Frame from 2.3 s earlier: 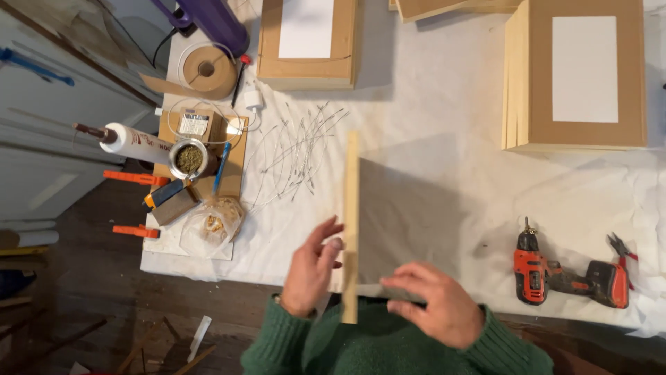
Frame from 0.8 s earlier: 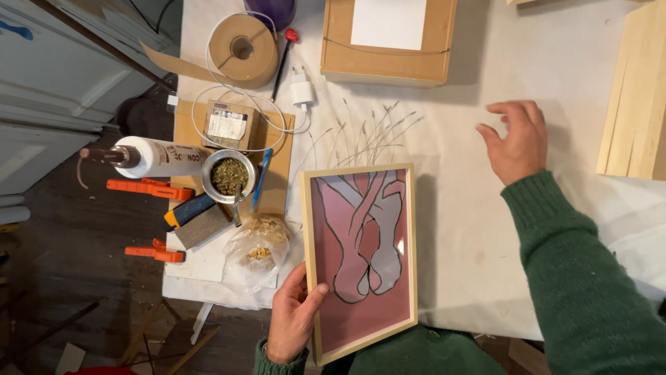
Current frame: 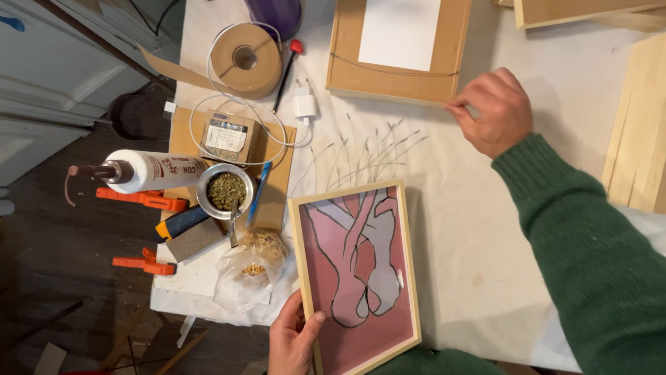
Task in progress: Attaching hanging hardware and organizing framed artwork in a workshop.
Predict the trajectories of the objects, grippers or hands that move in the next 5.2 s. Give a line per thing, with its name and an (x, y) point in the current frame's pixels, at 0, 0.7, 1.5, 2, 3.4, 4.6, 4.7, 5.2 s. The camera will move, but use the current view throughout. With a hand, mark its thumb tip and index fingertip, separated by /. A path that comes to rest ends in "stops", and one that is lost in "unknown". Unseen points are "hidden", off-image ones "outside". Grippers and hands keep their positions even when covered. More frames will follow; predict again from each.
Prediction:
wood-framed pink artwork of crossed figures: (356, 279) (393, 265) (466, 255) (462, 231) stops
stack of wooden frames with brown paper backs: (400, 40) outside outside outside outside (390, 16) (389, 14) (416, 46)
left hand: (323, 313)/(315, 284) (347, 283)/(346, 255) (429, 257)/(416, 231) (355, 104)/(317, 52) (332, 34)/outside outside outside (347, 31)/(361, 39)
right hand: (450, 102)/(458, 105) (550, 204)/(554, 203) (515, 260)/(511, 257) (451, 108)/(482, 69) (502, 41)/outside outside outside (510, 24)/(487, 7)

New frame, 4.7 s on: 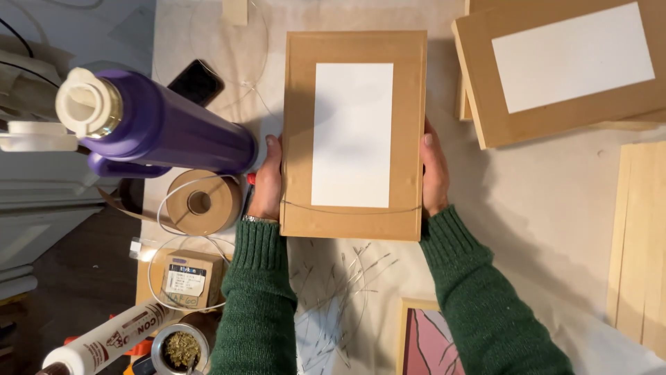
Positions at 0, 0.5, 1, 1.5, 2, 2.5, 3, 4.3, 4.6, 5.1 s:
stack of wooden frames with brown paper backs: (354, 135) (381, 173) outside outside outside outside outside outside outside outside
left hand: (271, 138)/(300, 128) (298, 184)/(319, 179) outside outside outside outside outside outside outside outside
right hand: (428, 137)/(413, 111) (464, 184)/(442, 153) outside/(488, 365) outside outside outside outside outside outside outside

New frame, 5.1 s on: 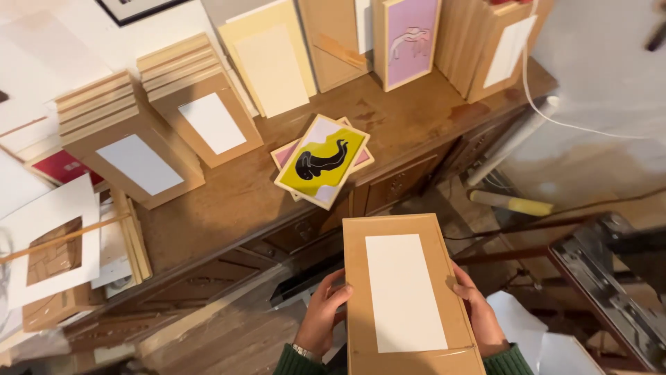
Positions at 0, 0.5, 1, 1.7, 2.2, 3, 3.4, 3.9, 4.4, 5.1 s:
stack of wooden frames with brown paper backs: (408, 294) (390, 266) (334, 274) (231, 306) (189, 308) (197, 234) (183, 224) (184, 226) (177, 219) (236, 198)
left hand: (349, 283)/(346, 270) (334, 280)/(328, 269) (281, 301)/(276, 288) (177, 329)/(201, 314) (171, 373)/(177, 325) (124, 252)/(102, 210) (137, 250)/(114, 210) (139, 251)/(115, 210) (138, 246)/(115, 205) (173, 190)/(198, 157)
right hand: (457, 286)/(445, 261) (426, 239)/(410, 225) (359, 235)/(347, 226) (252, 281)/(256, 269) (236, 322)/(221, 253) (255, 221)/(253, 214) (240, 219)/(229, 201) (236, 218)/(233, 205) (220, 190)/(223, 191) (243, 242)/(247, 225)

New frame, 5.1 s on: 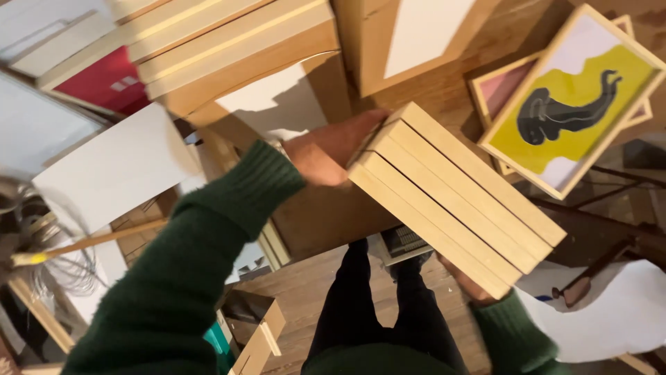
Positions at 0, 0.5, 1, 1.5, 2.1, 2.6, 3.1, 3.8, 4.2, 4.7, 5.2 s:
stack of wooden frames with brown paper backs: (456, 200) (452, 200) (445, 199) (438, 193) (455, 231) (452, 211) (430, 242) (359, 194) (349, 187) (401, 143) (512, 31)
left hand: (356, 184)/(392, 116) (351, 195)/(398, 106) (382, 143)/(398, 106) (461, 299)/(369, 245) (520, 254)/(411, 275) (497, 213)/(431, 267) (479, 226)/(403, 267) (325, 240)/(273, 171) (325, 222)/(266, 167) (322, 176)/(304, 141) (430, 101)/(382, 61)
right hand: (435, 248)/(440, 222) (436, 256)/(436, 235) (416, 261)/(428, 244) (423, 263)/(428, 249) (523, 117)/(459, 91) (478, 44)/(404, 37) (417, 86)/(363, 65) (477, 113)/(433, 98) (430, 143)/(410, 98) (481, 109)/(453, 77) (581, 32)/(558, 10)

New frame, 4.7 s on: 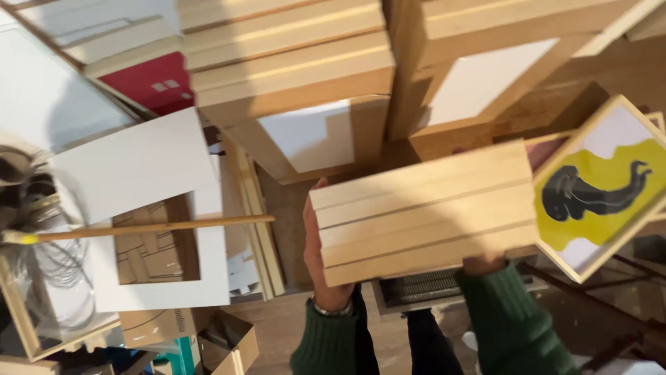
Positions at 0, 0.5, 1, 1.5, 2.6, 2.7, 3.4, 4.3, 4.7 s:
stack of wooden frames with brown paper backs: (425, 214) (531, 132) (507, 106) (506, 89) (469, 128) stops
left hand: (335, 228)/(323, 187) (460, 177)/(415, 127) (414, 170)/(403, 125) (438, 150)/(409, 110) (364, 301)/(346, 262) (364, 303)/(346, 261) (360, 302)/(345, 263) stops
right hand: (506, 190)/(480, 152) (610, 133)/(589, 108) (597, 118)/(575, 100) (601, 111)/(577, 88) (353, 196)/(365, 150) (373, 158)/(366, 117) (381, 137)/(374, 117) (259, 165)/(237, 140) (258, 170)/(240, 140)

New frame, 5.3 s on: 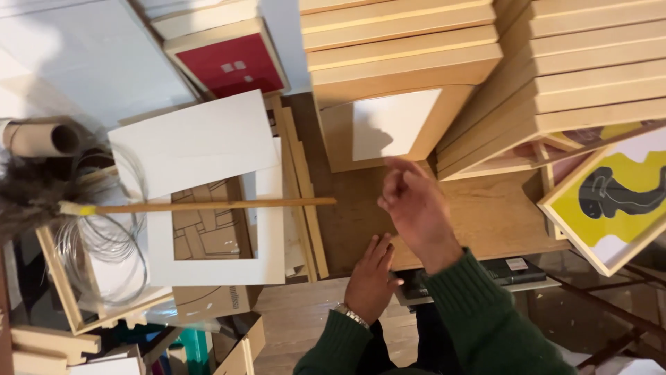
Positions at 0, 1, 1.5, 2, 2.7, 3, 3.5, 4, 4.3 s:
left hand: (402, 285)/(391, 248) (402, 283)/(390, 248) outside/(430, 363) outside outside outside outside outside outside
right hand: (412, 177)/(391, 161) (496, 330)/(480, 324) outside outside outside outside outside outside outside

